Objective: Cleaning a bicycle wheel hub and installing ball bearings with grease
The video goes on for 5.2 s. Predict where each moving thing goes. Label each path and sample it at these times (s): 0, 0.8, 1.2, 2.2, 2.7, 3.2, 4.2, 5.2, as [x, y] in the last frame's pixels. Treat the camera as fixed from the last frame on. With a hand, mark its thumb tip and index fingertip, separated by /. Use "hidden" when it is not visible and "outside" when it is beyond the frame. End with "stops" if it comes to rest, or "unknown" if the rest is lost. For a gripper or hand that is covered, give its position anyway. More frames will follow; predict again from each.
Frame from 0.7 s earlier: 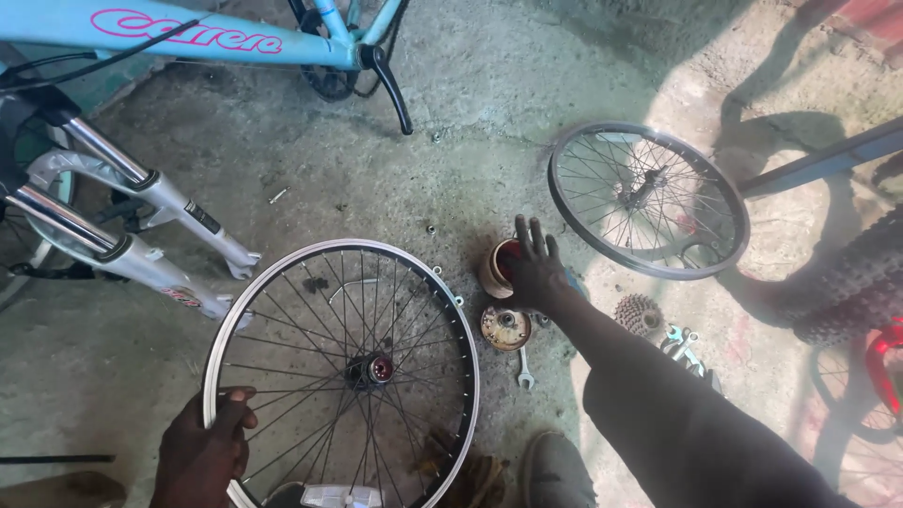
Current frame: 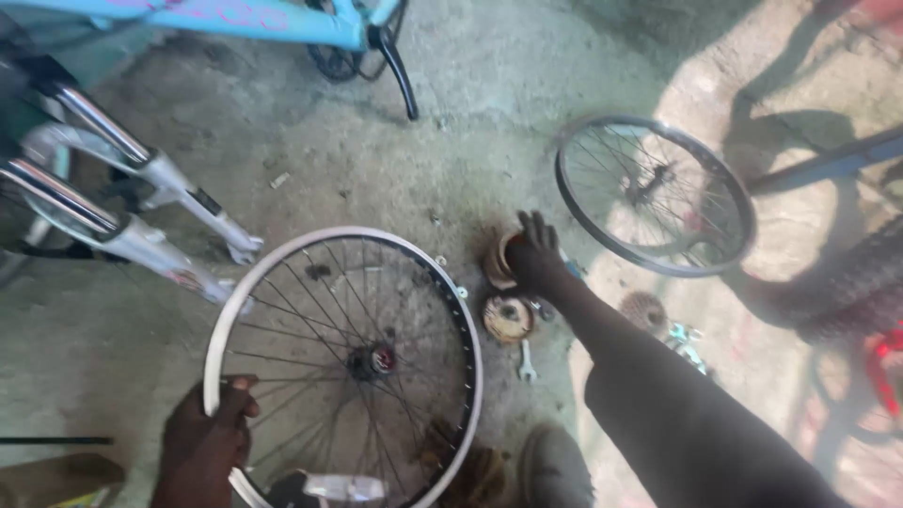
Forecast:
right hand: [511, 294]/[513, 251] [512, 343]/[507, 317] [505, 348]/[497, 319] [507, 327]/[495, 314] [520, 327]/[514, 322] [510, 327]/[505, 329] [427, 390]/[399, 351] [423, 404]/[394, 372]

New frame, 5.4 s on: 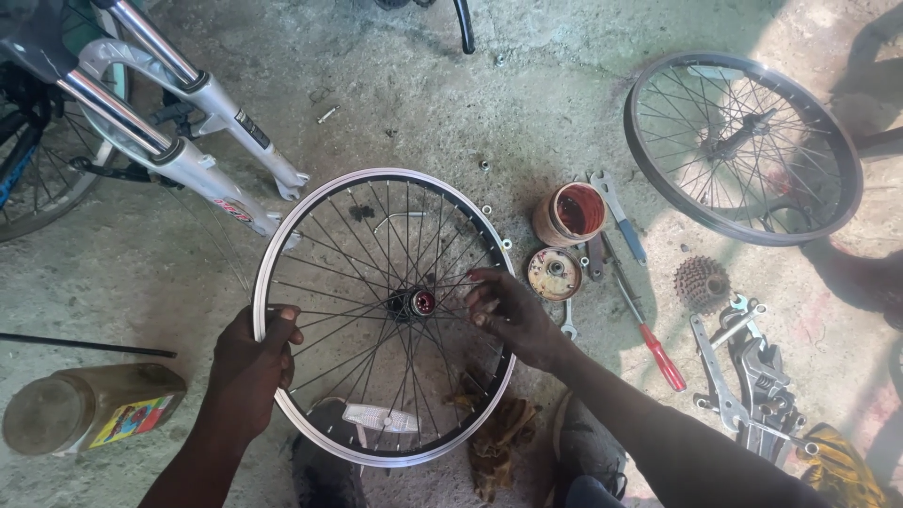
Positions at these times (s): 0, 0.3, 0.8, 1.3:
silver-rimmed bicycle wheel with black hub: [387, 316] [391, 310] [374, 312] [369, 278]
left hand: [289, 317]/[296, 316] [276, 301]/[288, 285] [56, 299]/[194, 216] [288, 367]/[263, 331]
right hand: [473, 325]/[469, 277] [457, 330]/[475, 270] [522, 270]/[477, 279] [532, 256]/[478, 259]

